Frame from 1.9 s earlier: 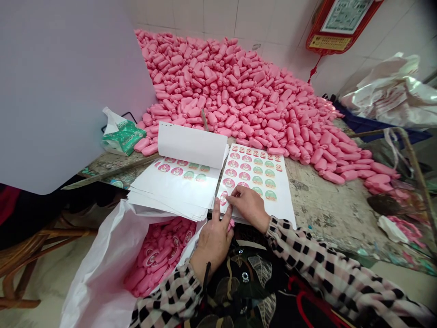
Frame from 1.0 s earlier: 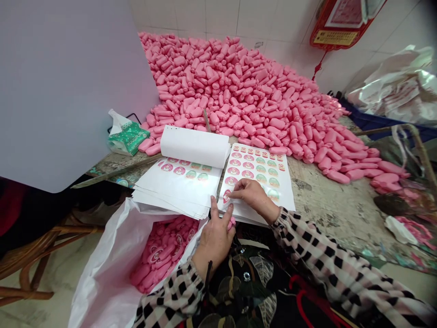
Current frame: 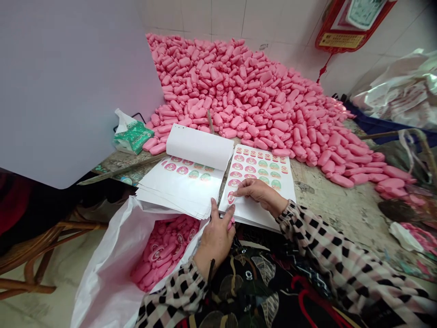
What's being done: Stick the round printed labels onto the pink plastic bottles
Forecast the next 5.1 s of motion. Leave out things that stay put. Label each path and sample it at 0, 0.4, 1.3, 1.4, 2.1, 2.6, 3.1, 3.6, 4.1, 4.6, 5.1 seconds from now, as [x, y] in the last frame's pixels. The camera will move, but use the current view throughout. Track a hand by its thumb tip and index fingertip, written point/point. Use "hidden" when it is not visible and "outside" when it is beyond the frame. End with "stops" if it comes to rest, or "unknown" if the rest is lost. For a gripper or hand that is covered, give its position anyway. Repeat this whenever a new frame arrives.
pink plastic bottle: [231, 221] [227, 220] [215, 216] [212, 214] [232, 230] [230, 232] [230, 235] [232, 234] [234, 235] [241, 212] [241, 213]
oval pink printed label: [231, 198] [233, 187] [246, 195] [246, 195] [244, 201] [244, 201] [247, 199] [247, 205] [251, 205] [248, 212] [246, 214]
left hand: [232, 226]/[233, 207] [230, 225]/[233, 206] [223, 216]/[216, 201] [225, 213]/[218, 203] [247, 210]/[240, 210] [248, 213]/[241, 211] [239, 208]/[239, 212] [231, 208]/[239, 213] [235, 208]/[243, 215] [245, 190]/[251, 191] [243, 190]/[252, 192]
right hand: [234, 193]/[240, 190] [236, 187]/[244, 185] [252, 194]/[255, 196] [253, 194]/[256, 197] [251, 200]/[255, 204] [251, 201]/[254, 205] [254, 199]/[257, 203] [254, 203]/[258, 207] [258, 204]/[263, 207] [254, 211]/[260, 214] [251, 213]/[256, 215]

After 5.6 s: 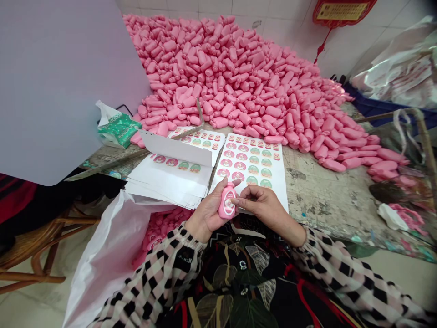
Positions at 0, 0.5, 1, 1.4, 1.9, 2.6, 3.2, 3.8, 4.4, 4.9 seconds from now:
pink plastic bottle: [227, 201] [229, 202] [231, 202] [230, 198] [230, 197] [235, 201] [237, 207] [237, 207] [196, 211] hidden
oval pink printed label: [229, 203] [231, 204] [232, 205] [233, 201] [233, 200] [239, 203] [238, 206] [236, 210] [195, 206] hidden
small thin metal blade: [234, 201] hidden hidden hidden hidden [247, 196] [256, 192] [248, 195] [267, 216] hidden
left hand: [228, 178]/[240, 181] [228, 177]/[237, 185] [233, 196]/[237, 189] [240, 209]/[237, 187] [239, 204]/[238, 186] [247, 208]/[243, 190] [247, 211]/[246, 199] [235, 192]/[242, 200] [210, 208]/[203, 195] unknown
right hand: [234, 201]/[240, 203] [235, 200]/[240, 203] [237, 200]/[241, 203] [238, 200]/[242, 204] [239, 199]/[244, 204] [242, 199]/[243, 201] [245, 199]/[253, 194] [237, 203]/[241, 193] [253, 223]/[252, 207] [327, 172]/[321, 169]

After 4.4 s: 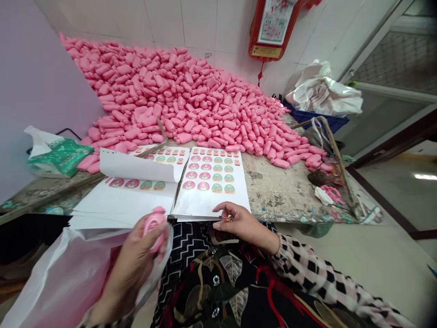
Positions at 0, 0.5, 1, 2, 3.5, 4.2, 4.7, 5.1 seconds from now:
pink plastic bottle: hidden hidden [278, 163] [266, 179] stops
white sheet of round stickers: [212, 180] [212, 180] [212, 180] [212, 180] [195, 173] [146, 181] [144, 183] [140, 183]
small thin metal blade: [227, 218] hidden hidden hidden hidden [127, 214] [162, 196] [193, 188]
right hand: [214, 227]/[214, 213] [275, 170]/[272, 169] [280, 167]/[281, 164] [225, 218]/[218, 205] [196, 203]/[190, 205] [131, 211]/[130, 210] [162, 199]/[158, 199] [265, 175]/[265, 172]

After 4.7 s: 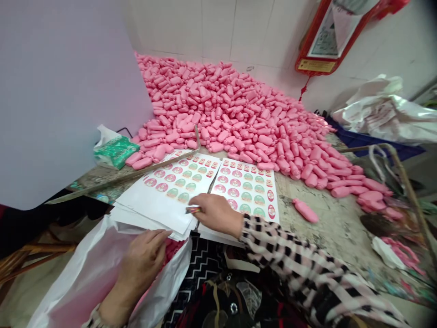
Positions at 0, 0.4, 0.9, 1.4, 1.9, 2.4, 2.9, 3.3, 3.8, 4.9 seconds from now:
pink plastic bottle: [305, 210] [304, 208] [295, 217] [269, 206] hidden hidden hidden hidden [260, 184] [267, 204]
oval pink printed label: [270, 195] [270, 195] [270, 195] [270, 195] [270, 195] [270, 195] [270, 195] [271, 194] [281, 191] [266, 203]
small thin metal blade: [193, 209] [223, 205] [256, 201] [284, 198] [278, 189] hidden hidden hidden hidden hidden
left hand: [164, 242]/[171, 234] [179, 233]/[177, 229] [247, 225]/[245, 216] [280, 210]/[273, 212] [273, 204]/[269, 195] [272, 206]/[269, 193] [272, 206]/[270, 187] [275, 207]/[271, 186] [271, 183]/[263, 179] [258, 180]/[274, 190]
right hand: [193, 212]/[189, 210] [304, 206]/[304, 201] [292, 209]/[291, 206] [289, 199]/[283, 200] [280, 189]/[279, 191] [279, 192]/[279, 194] [277, 192]/[278, 195] [277, 191]/[279, 196] [287, 189]/[289, 194] [273, 201]/[275, 205]

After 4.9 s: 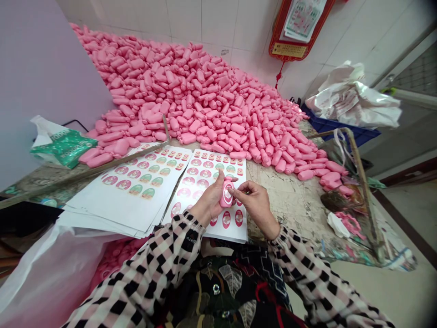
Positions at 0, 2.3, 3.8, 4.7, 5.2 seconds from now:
pink plastic bottle: hidden [236, 157] [238, 219] stops
right hand: [233, 189]/[237, 194] [239, 165]/[238, 157] [249, 194]/[248, 196] [247, 195]/[247, 198] [247, 197]/[248, 200]

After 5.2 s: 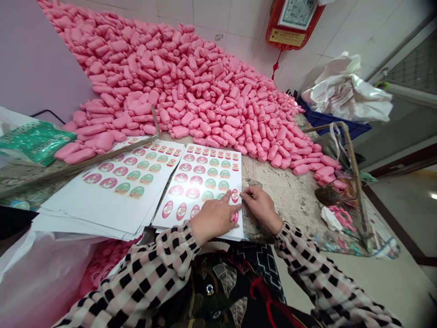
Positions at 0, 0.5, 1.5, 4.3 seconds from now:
pink plastic bottle: [235, 217] [235, 216] [220, 203] hidden
oval pink printed label: [235, 195] [235, 195] [224, 201] hidden
left hand: [238, 226]/[243, 207] [239, 227]/[243, 208] [212, 178]/[226, 188] [161, 228]/[162, 223]
right hand: [243, 193]/[243, 197] [239, 194]/[243, 197] [232, 198]/[238, 202] [269, 184]/[273, 182]

